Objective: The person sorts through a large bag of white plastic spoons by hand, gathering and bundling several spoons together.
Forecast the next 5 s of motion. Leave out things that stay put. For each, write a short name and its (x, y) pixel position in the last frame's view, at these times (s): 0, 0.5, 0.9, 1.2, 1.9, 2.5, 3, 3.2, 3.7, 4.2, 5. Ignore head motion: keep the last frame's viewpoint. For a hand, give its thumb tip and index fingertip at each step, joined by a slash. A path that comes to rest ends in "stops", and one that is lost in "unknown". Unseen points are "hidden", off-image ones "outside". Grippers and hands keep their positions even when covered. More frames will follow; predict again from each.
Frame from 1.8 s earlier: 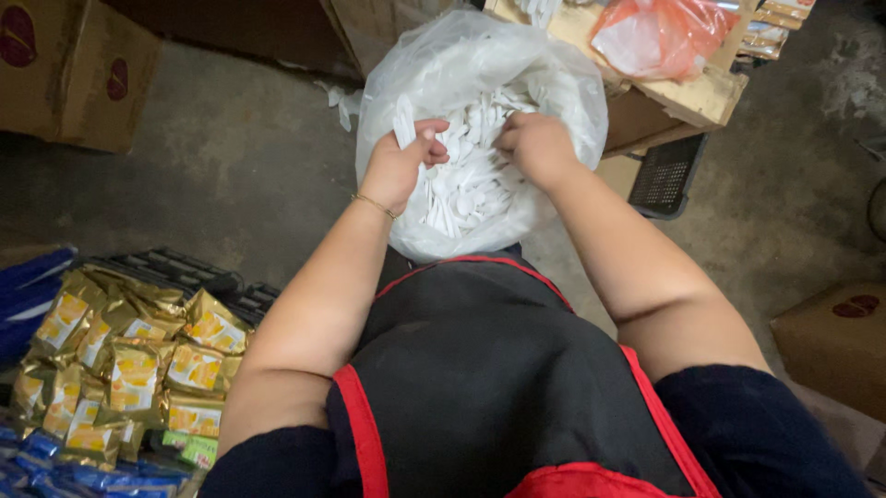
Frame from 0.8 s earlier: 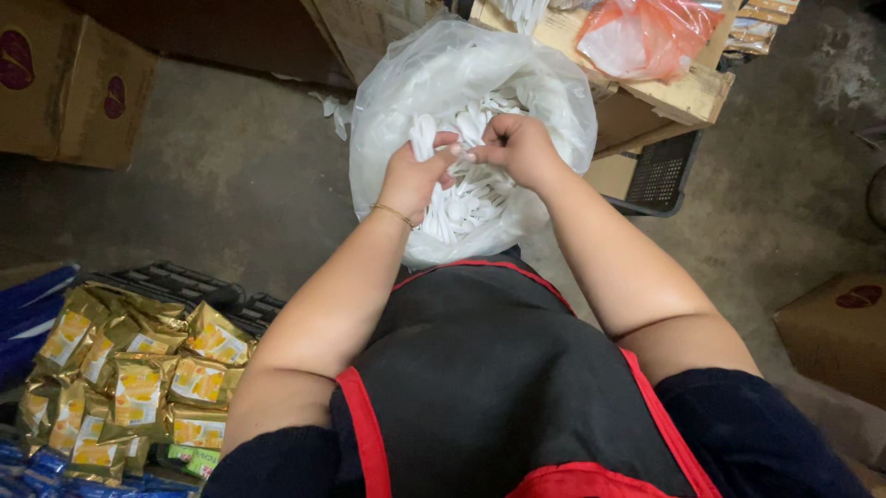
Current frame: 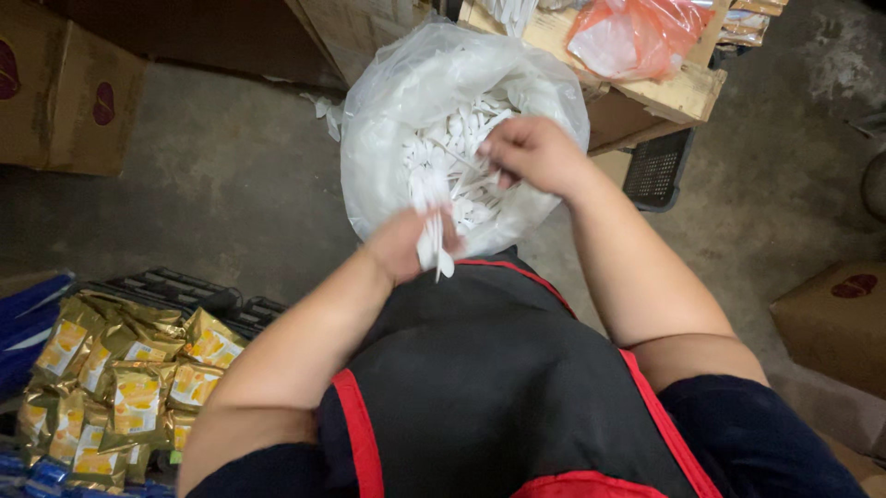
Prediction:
bundle of white plastic spoons: (433, 232) (381, 175) (416, 173) (391, 184) (407, 174) (348, 178) (379, 192) (392, 183) (419, 169) (368, 166) (391, 173)
left hand: (447, 205)/(456, 214) (405, 174)/(408, 177) (440, 193)/(439, 183) (411, 177)/(413, 169) (433, 209)/(434, 196) (380, 193)/(381, 180) (408, 196)/(411, 183) (415, 201)/(418, 188) (433, 192)/(421, 170) (399, 177)/(398, 172) (414, 183)/(424, 170)
right hand: (485, 150)/(486, 159) (497, 167)/(496, 159) (451, 162)/(452, 160) (431, 187)/(433, 183) (433, 163)/(436, 161) (446, 178)/(450, 173) (444, 180)/(450, 175) (427, 136)/(428, 148) (453, 164)/(448, 155) (478, 174)/(472, 167) (440, 182)/(445, 175)

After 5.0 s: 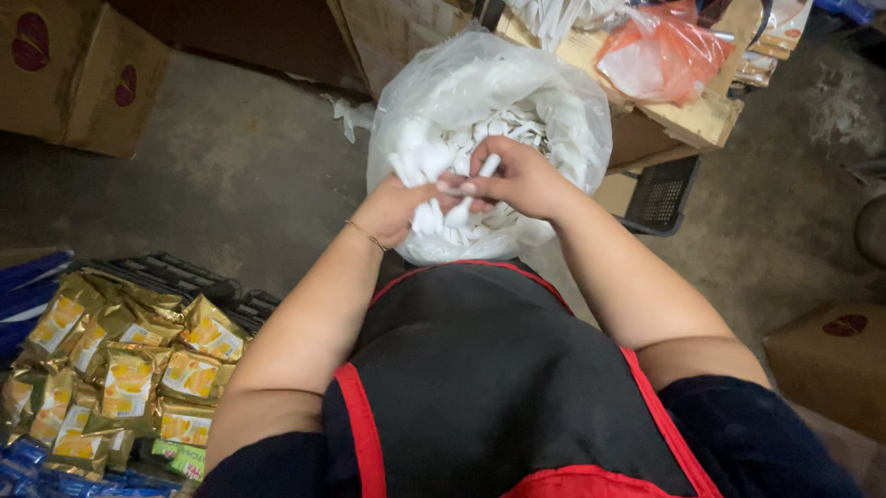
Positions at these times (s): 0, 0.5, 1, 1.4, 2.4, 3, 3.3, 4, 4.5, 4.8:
bundle of white plastic spoons: (421, 172) (389, 231) (412, 183) (420, 220) (390, 174) (377, 198) (412, 189) (405, 178) (380, 188) (412, 182)
left hand: (442, 184)/(453, 172) (416, 252)/(416, 241) (438, 201)/(437, 187) (438, 226)/(443, 212) (415, 191)/(416, 177) (398, 214)/(404, 202) (430, 216)/(432, 196) (428, 203)/(432, 180) (406, 201)/(407, 187) (435, 199)/(442, 178)
right hand: (468, 185)/(473, 179) (453, 181)/(458, 172) (490, 177)/(500, 168) (469, 181)/(461, 170) (470, 175)/(469, 169) (469, 225)/(452, 200) (479, 205)/(471, 196) (476, 184)/(474, 175) (441, 191)/(441, 179) (452, 170)/(452, 173)

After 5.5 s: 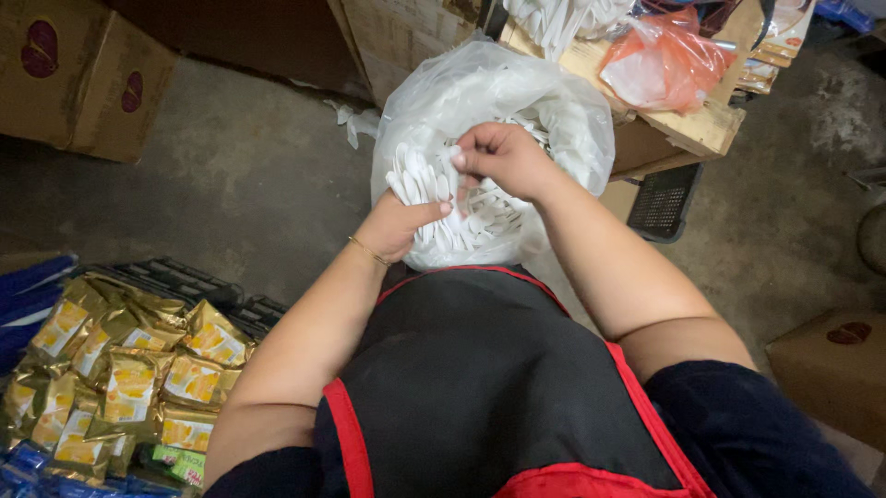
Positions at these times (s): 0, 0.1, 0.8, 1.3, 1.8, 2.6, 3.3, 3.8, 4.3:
bundle of white plastic spoons: (419, 185) (415, 182) (417, 184) (418, 219) (571, 227) (881, 208) outside outside outside
left hand: (445, 206)/(451, 176) (443, 206)/(447, 181) (442, 199)/(448, 173) (438, 228)/(444, 209) (573, 245)/(583, 219) (842, 238)/(829, 205) (854, 187)/(814, 110) outside outside
right hand: (463, 160)/(462, 161) (461, 143)/(461, 149) (442, 200)/(456, 183) (489, 197)/(489, 190) (612, 227)/(615, 151) outside outside outside outside

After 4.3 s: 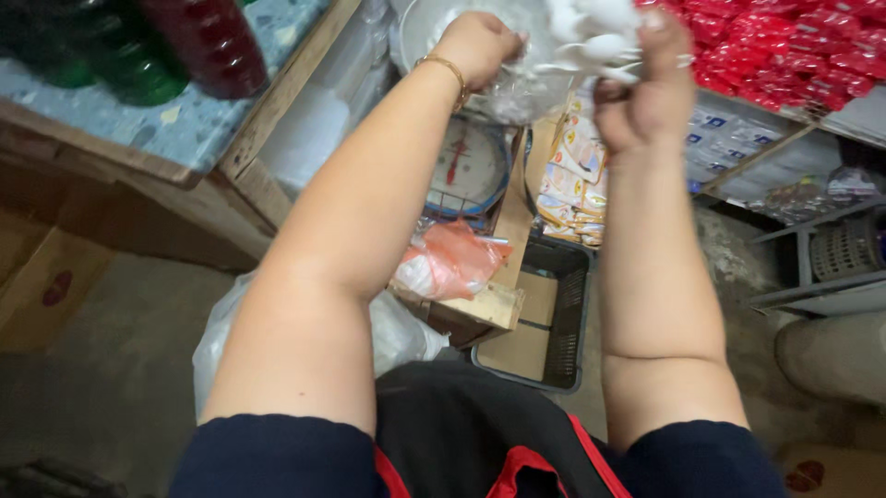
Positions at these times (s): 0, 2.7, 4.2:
bundle of white plastic spoons: (598, 36) (506, 43) hidden
small clear plastic bag of spoons: (509, 77) (515, 56) (534, 72)
left hand: (526, 38)/(513, 54) (451, 13)/(468, 12) (380, 264)/(380, 260)
right hand: (657, 22)/(652, 17) (558, 9)/(553, 3) unknown

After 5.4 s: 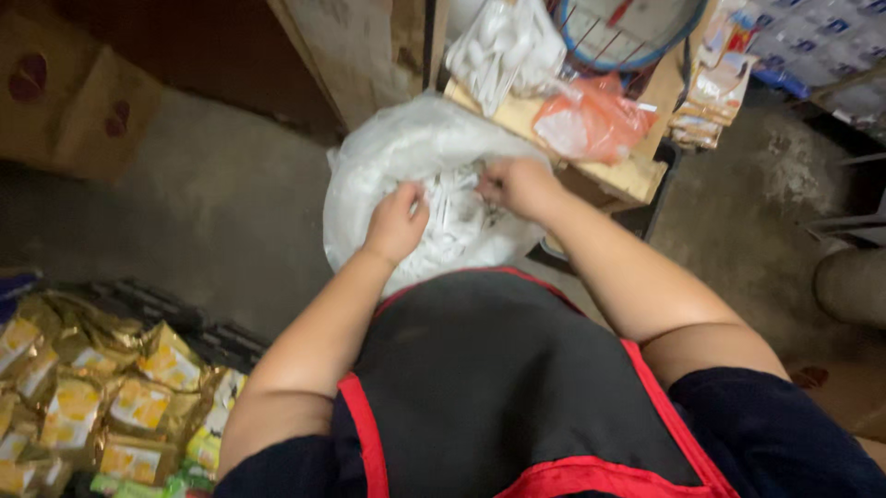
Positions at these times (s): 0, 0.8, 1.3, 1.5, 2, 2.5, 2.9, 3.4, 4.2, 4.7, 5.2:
small bundle of white plastic spoons: hidden (401, 208) (440, 205) (409, 198) (424, 196) (452, 185) (466, 178) (430, 198) (424, 206) (428, 194) (421, 197)
left hand: (425, 203)/(421, 198) (429, 217)/(432, 200) (445, 193)/(460, 196) (430, 198)/(441, 195) (449, 196)/(454, 198) (474, 188)/(475, 186) (481, 188)/(479, 182) (456, 205)/(459, 201) (443, 207)/(441, 200) (448, 198)/(446, 195) (442, 197)/(445, 189)
right hand: (482, 195)/(484, 191) (477, 182)/(479, 180) (494, 209)/(487, 197) (510, 189)/(504, 187) (510, 197)/(509, 191) (519, 195)/(519, 190) (510, 171)/(510, 163) (494, 187)/(496, 182) (505, 207)/(495, 206) (503, 200)/(496, 201) (478, 202)/(474, 196)

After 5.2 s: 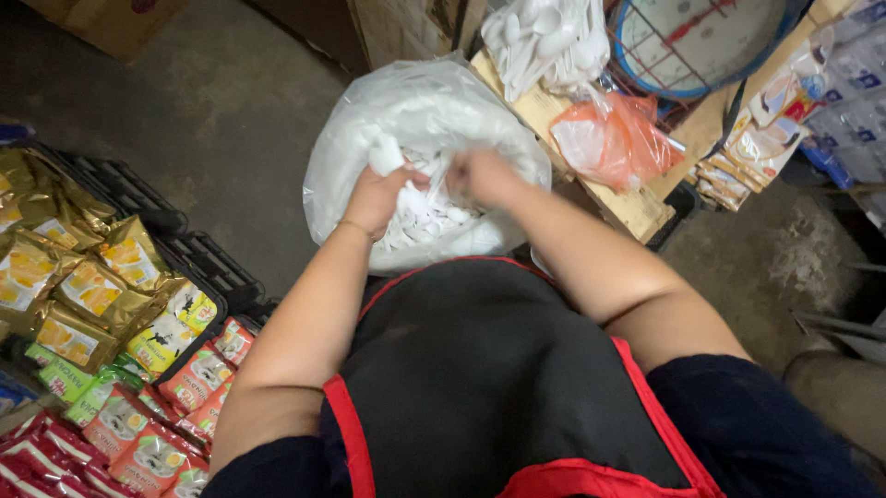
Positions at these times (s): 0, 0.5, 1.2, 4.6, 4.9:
small bundle of white plastic spoons: (393, 166) (399, 183) (572, 235) hidden hidden
left hand: (414, 172)/(420, 165) (417, 184)/(429, 177) (558, 272)/(569, 217) (667, 175)/(680, 150) (679, 159)/(667, 36)
right hand: (451, 189)/(450, 183) (486, 209)/(472, 196) (574, 252)/(574, 237) unknown

